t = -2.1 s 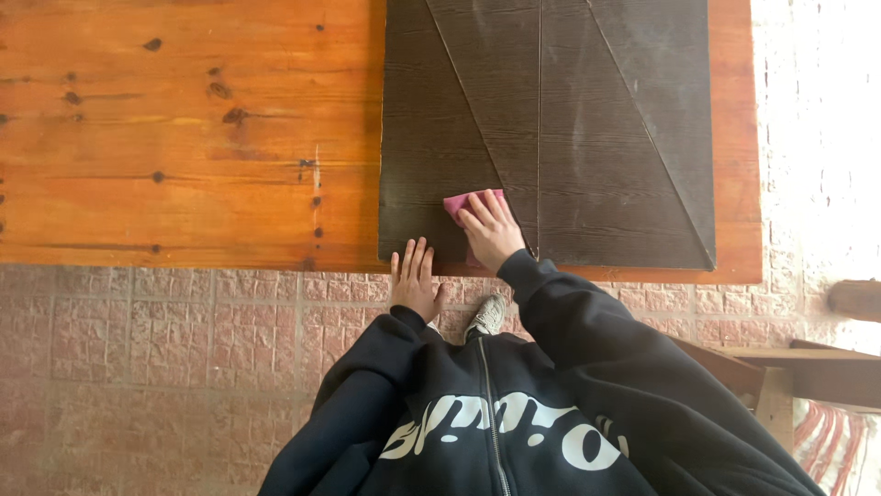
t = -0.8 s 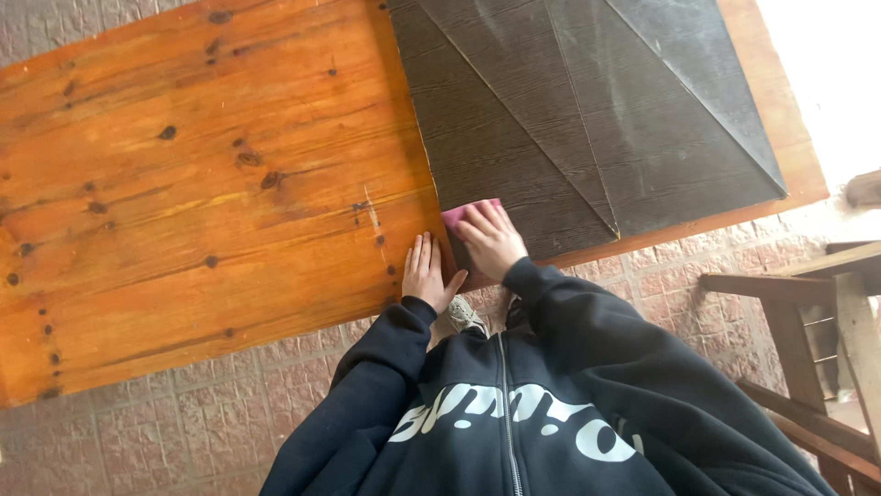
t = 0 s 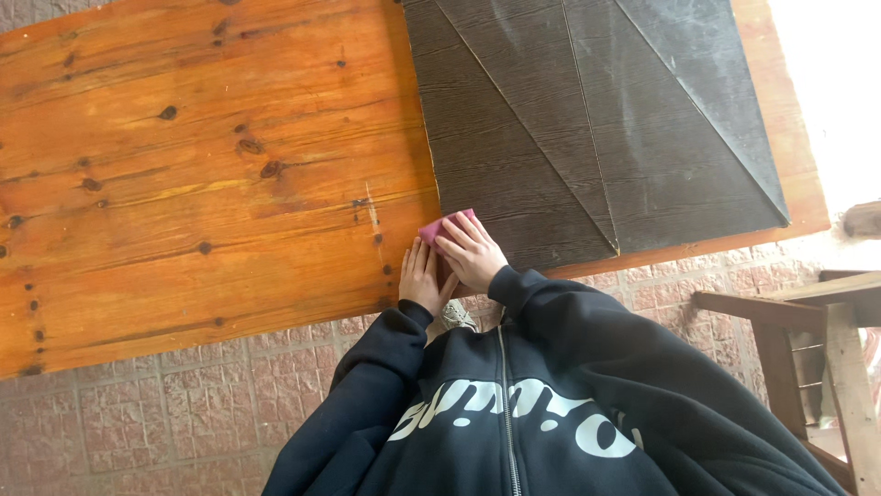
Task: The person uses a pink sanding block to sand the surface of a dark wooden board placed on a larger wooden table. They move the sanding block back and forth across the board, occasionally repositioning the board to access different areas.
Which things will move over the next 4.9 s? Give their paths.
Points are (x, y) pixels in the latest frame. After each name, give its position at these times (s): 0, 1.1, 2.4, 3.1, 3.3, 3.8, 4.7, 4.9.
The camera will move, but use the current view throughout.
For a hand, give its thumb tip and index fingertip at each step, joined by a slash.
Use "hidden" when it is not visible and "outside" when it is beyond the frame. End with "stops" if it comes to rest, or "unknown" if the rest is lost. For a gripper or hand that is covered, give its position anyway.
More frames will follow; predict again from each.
pink sanding pad: (447, 230) (461, 206) (523, 199) (509, 164) (487, 161) (475, 165) (445, 152) (474, 147)
left hand: (460, 274)/(436, 244) (472, 264)/(456, 235) (495, 244)/(478, 218) (496, 237)/(478, 215) (497, 241)/(479, 218) (466, 218)/(466, 212) (444, 187)/(421, 164) (445, 186)/(422, 165)
right hand: (443, 251)/(436, 235) (455, 229)/(449, 215) (522, 219)/(513, 204) (500, 186)/(494, 167) (480, 184)/(473, 166) (467, 186)/(461, 170) (442, 174)/(435, 154) (471, 171)/(462, 152)

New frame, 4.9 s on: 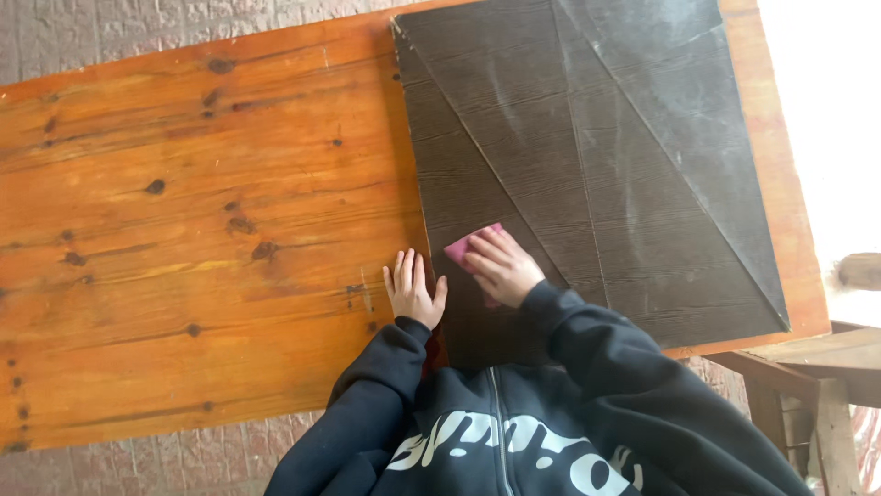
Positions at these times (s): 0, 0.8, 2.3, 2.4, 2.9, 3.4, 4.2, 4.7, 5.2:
pink sanding pad: (475, 247) (508, 227) (451, 218) (438, 225) (478, 215) (470, 232) (475, 213) (449, 214) (453, 188)
left hand: (444, 276)/(421, 253) (445, 274)/(423, 252) (445, 276)/(421, 253) (445, 276)/(421, 253) (443, 276)/(422, 254) (443, 276)/(421, 254) (442, 276)/(420, 252) (444, 242)/(422, 217) (443, 242)/(423, 222)
right hand: (471, 270)/(463, 252) (499, 252)/(498, 231) (444, 243)/(438, 224) (435, 249)/(428, 231) (470, 238)/(464, 219) (466, 257)/(459, 239) (470, 239)/(465, 218) (446, 236)/(439, 217) (447, 214)/(441, 193)

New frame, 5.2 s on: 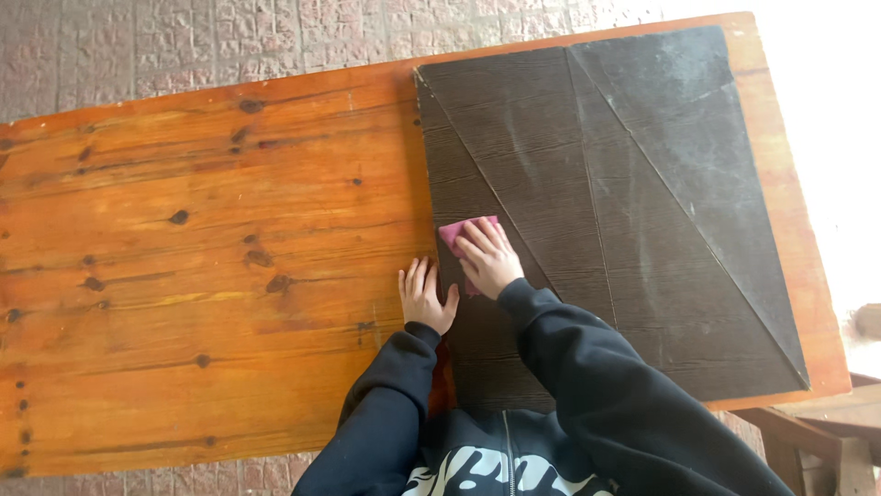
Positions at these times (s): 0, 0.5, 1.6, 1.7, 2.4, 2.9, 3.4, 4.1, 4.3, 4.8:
pink sanding pad: (468, 234) (467, 243) (450, 245) (455, 248) (450, 230) (462, 208) (462, 215) (463, 211) (461, 195) (457, 210)
left hand: (456, 285)/(437, 265) (453, 284)/(436, 264) (449, 278)/(435, 262) (450, 278)/(437, 263) (447, 275)/(432, 247) (447, 272)/(432, 243) stops
right hand: (461, 258)/(456, 239) (464, 267)/(455, 251) (446, 269)/(439, 249) (454, 272)/(447, 253) (446, 253)/(441, 235) (455, 231)/(449, 211) (455, 239)/(449, 220) (457, 235)/(451, 215) (452, 218)/(449, 197) (452, 235)/(446, 214)

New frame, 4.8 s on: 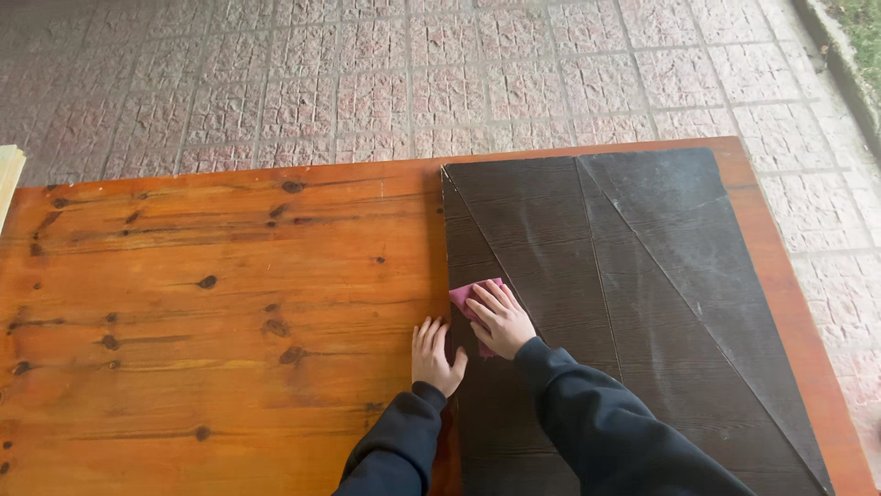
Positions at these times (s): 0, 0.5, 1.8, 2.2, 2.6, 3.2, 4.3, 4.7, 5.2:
pink sanding pad: (475, 298) (467, 284) (468, 257) (461, 241) (450, 229) (441, 228) (428, 178) (430, 179) (440, 196)
left hand: (462, 352)/(449, 325) (459, 320)/(449, 297) (449, 283)/(432, 258) (462, 279)/(446, 253) (462, 284)/(445, 255) (458, 283)/(443, 255) (452, 274)/(443, 255) stops
right hand: (470, 322)/(465, 301) (462, 306)/(457, 287) (460, 279)/(457, 260) (453, 260)/(450, 241) (446, 253)/(441, 235) (439, 248)/(433, 231) (428, 193)/(424, 180) (437, 188)/(427, 176) (447, 204)/(436, 195)

